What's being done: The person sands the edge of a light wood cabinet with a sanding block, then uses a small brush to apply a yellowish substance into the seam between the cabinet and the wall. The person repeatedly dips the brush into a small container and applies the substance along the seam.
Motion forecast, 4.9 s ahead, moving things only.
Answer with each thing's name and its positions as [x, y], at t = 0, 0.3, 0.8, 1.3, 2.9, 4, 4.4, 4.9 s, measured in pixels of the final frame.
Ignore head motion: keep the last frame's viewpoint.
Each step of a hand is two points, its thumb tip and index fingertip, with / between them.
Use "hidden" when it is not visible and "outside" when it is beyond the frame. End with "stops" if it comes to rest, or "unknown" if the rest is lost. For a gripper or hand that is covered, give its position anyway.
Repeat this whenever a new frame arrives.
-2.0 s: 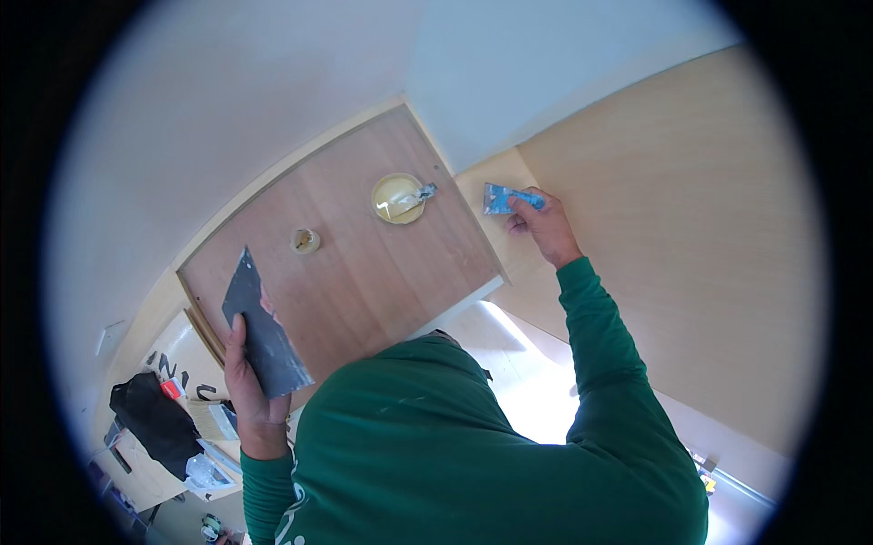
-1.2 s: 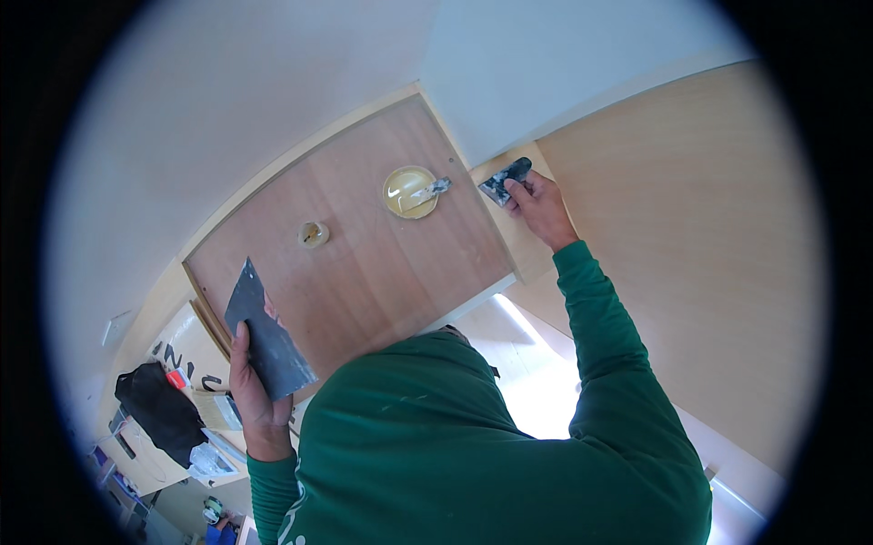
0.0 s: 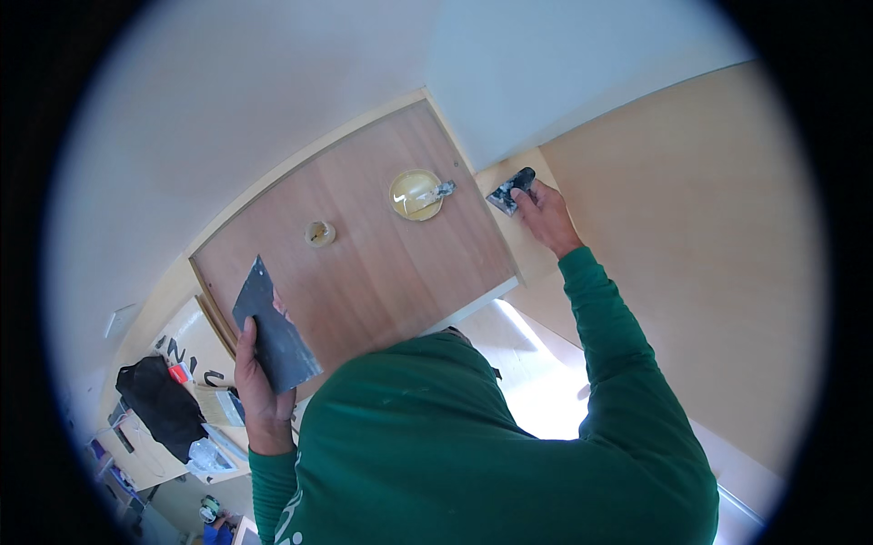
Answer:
wide rectangular metal scraper plate: [276, 328] [277, 327] [272, 331] [267, 331] [264, 329] [273, 336] [259, 359] [267, 384]
small blue putty knife: [510, 192] [509, 191] [504, 180] [507, 185] [449, 242] stops
left hand: [246, 320]/[265, 297] [247, 320]/[267, 297] [245, 325]/[263, 302] [241, 324]/[258, 303] [237, 324]/[254, 305] [243, 335]/[258, 313] [233, 361]/[245, 334] [243, 389]/[251, 365]
right hand: [514, 189]/[513, 187] [513, 189]/[514, 185] [511, 185]/[511, 185] [513, 188]/[514, 187] [485, 201]/[514, 211] [482, 224]/[487, 186] [502, 266]/[515, 264] [448, 241]/[456, 206]

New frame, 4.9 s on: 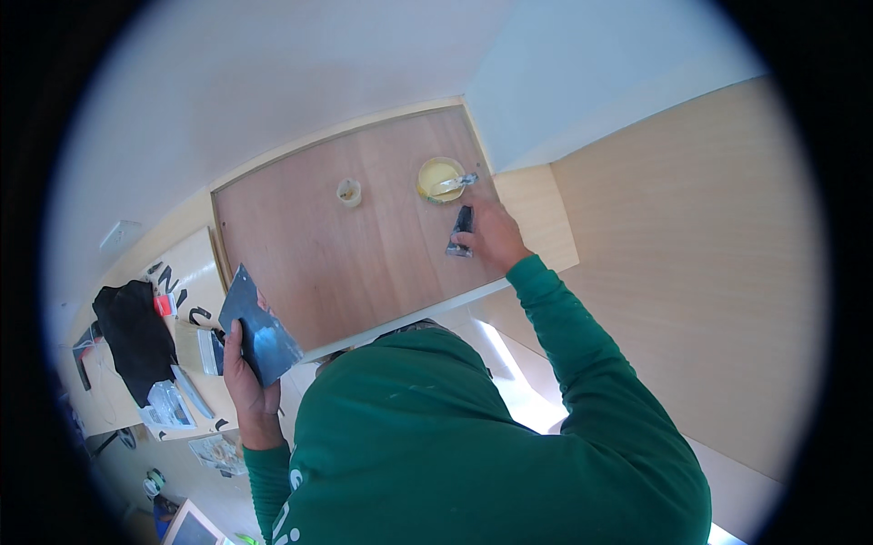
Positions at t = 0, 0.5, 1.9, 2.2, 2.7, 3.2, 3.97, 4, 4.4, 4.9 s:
wide rectangular metal scraper plate: [258, 327] [271, 338] [313, 514] [364, 529] [426, 520] [410, 527] outside outside [367, 537] outside
small blue putty knife: [461, 234] [408, 262] [301, 537] [341, 513] [371, 507] [343, 469] [310, 531] [313, 532] [327, 526] [330, 527]
left hand: [233, 324]/[247, 305] [237, 347]/[252, 326] outside/[304, 532] outside/[357, 536] [433, 528]/[427, 515] [424, 535]/[414, 524] outside outside outside/[372, 544] outside
right hand: [458, 234]/[470, 205] [423, 250]/[423, 256] [302, 507]/[296, 524] [339, 499]/[335, 490] [366, 494]/[369, 486] [337, 451]/[343, 446] [301, 516]/[305, 512] [303, 517]/[307, 513] [324, 513]/[326, 507] [326, 501]/[322, 495]

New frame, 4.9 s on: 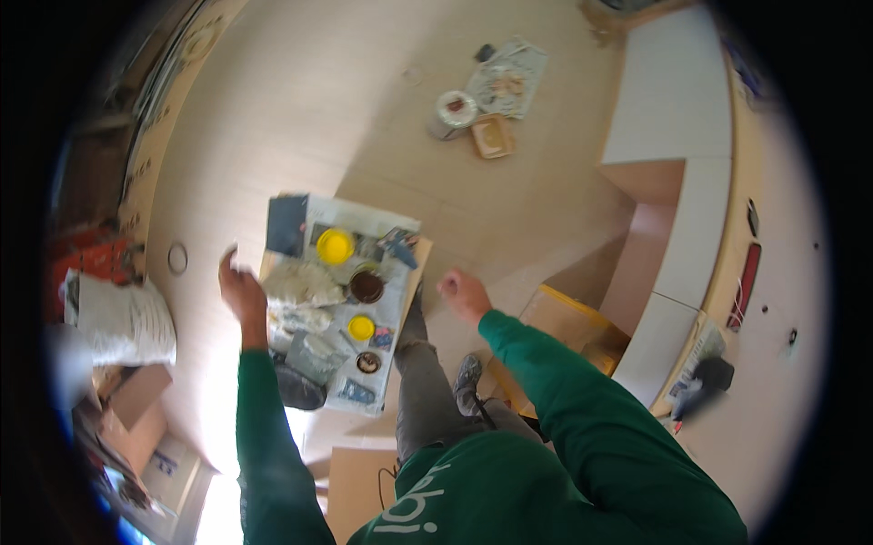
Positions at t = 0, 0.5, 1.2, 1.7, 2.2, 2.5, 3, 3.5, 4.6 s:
dark gray sanding pad: [484, 53] [484, 53] [484, 53] [484, 53] [481, 59] [517, 59] [621, 109] [627, 253] outside
left hand: [245, 271]/[239, 245] [466, 356]/[472, 343] [526, 217]/[522, 201] [508, 78]/[496, 80] [469, 68]/[458, 69] [502, 73]/[496, 77] [601, 103]/[599, 111] [625, 250]/[612, 255] [608, 477]/[622, 473]
right hand: [441, 287]/[449, 287] [523, 375]/[524, 380] [583, 301]/[585, 305] [553, 133]/[552, 119] [572, 84]/[564, 92] [562, 93]/[556, 105] [613, 109]/[609, 118] [619, 258]/[624, 250] [545, 535]/[549, 544]

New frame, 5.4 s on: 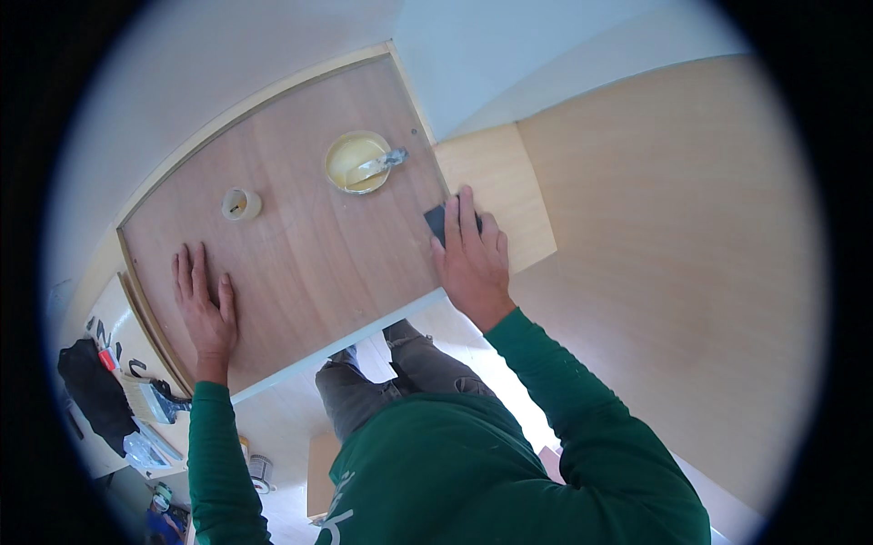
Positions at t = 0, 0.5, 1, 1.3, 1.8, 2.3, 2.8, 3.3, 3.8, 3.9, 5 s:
dark gray sanding pad: [449, 221] [424, 177] [432, 213] [430, 184] [437, 212] [448, 251] [477, 298] [450, 202] [520, 377] [520, 369] [503, 374]
left hand: [221, 277]/[200, 245] [222, 274]/[200, 243] [220, 277]/[199, 245] [222, 274]/[201, 242] [220, 272]/[200, 241] [219, 274]/[198, 244] [221, 271]/[201, 241] [219, 267]/[199, 236] [443, 254]/[454, 204] [451, 227]/[459, 179] [489, 253]/[501, 200]
right hand: [434, 237]/[453, 192] [422, 205]/[445, 160] [429, 229]/[451, 187] [427, 211]/[449, 168] [433, 227]/[456, 186] [446, 257]/[464, 215] [465, 295]/[483, 256] [429, 210]/[449, 171] [505, 383]/[521, 359] [505, 377]/[520, 354] [496, 378]/[500, 363]

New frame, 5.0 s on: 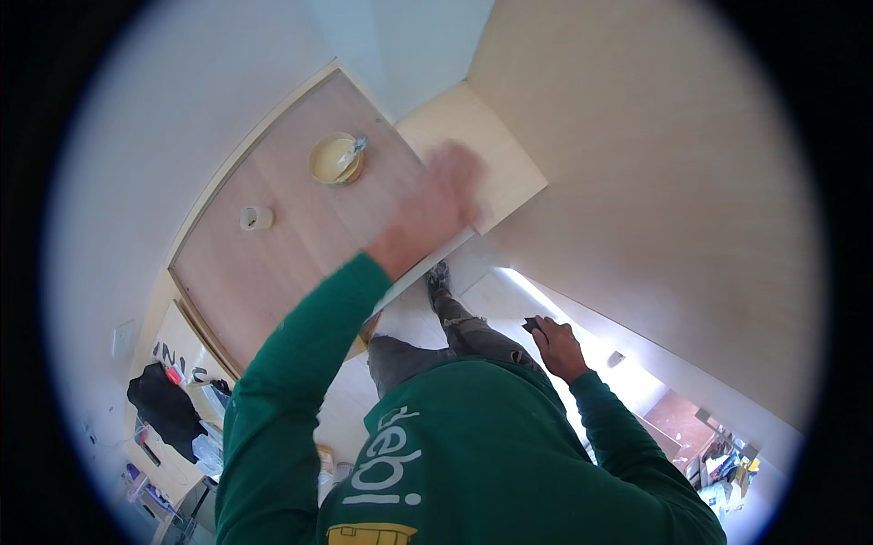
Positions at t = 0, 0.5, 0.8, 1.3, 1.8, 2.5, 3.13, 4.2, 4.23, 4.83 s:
dark gray sanding pad: [535, 326] [527, 322] [525, 319] [525, 315] [522, 312] [520, 308] [524, 308] [513, 285] [511, 282] [491, 263]
left hand: [480, 204]/[475, 153] [452, 194]/[417, 157] [437, 178]/[405, 151] [452, 199]/[424, 165] [459, 245]/[461, 209] [452, 236]/[457, 202] [436, 218]/[437, 182] [469, 243]/[490, 210] [459, 249]/[479, 215] [433, 265]/[462, 225]
right hand: [536, 334]/[539, 319] [529, 329]/[529, 317] [528, 326]/[528, 315] [528, 323]/[529, 312] [525, 318]/[525, 308] [524, 314]/[523, 304] [526, 315]/[525, 306] [520, 283]/[508, 277] [519, 281]/[506, 273] [503, 244]/[488, 235]

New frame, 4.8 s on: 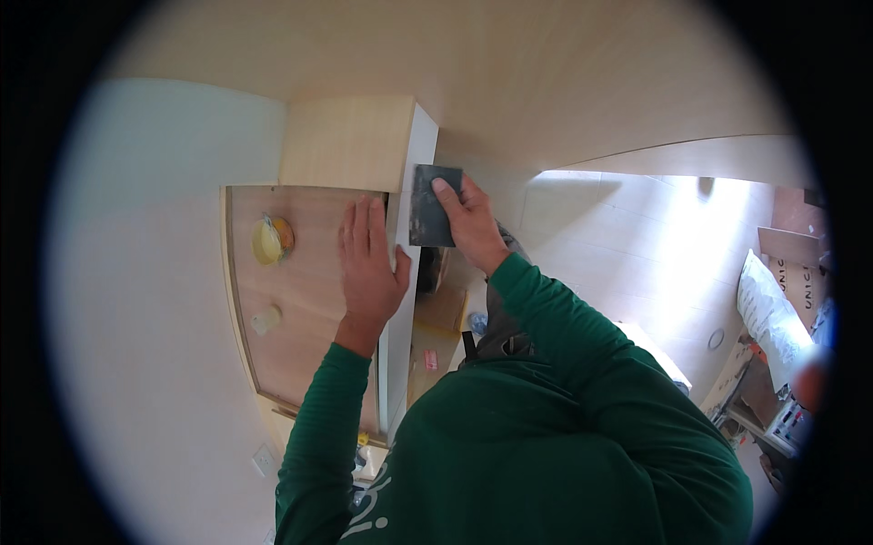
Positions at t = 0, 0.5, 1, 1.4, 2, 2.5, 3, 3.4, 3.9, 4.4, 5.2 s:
dark gray sanding pad: [435, 206] [409, 170] [412, 173] [408, 178] [411, 171] [467, 203] [461, 187] [428, 291] [333, 368] stops
silver utility knife: [372, 485] [372, 485] [372, 485] [372, 485] [372, 485] [372, 485] [372, 485] [372, 485] [363, 477] [443, 212] [412, 172]
left hand: [396, 248]/[376, 201] [420, 217]/[400, 166] [419, 219]/[402, 171] [416, 218]/[398, 173] [427, 221]/[401, 177] [414, 220]/[392, 174] [433, 268]/[405, 233] [391, 433]/[363, 438] [374, 474]/[373, 472] [365, 240]/[358, 220] [394, 164]/[397, 152]
right hand: [436, 179]/[425, 182] [406, 160]/[408, 160] [408, 165]/[417, 162] [404, 165]/[417, 162] [403, 168]/[421, 165] [457, 195]/[472, 187] [453, 181]/[455, 158] [412, 292]/[410, 276] [367, 418]/[348, 388] [448, 216]/[449, 191] [420, 176]/[420, 161]

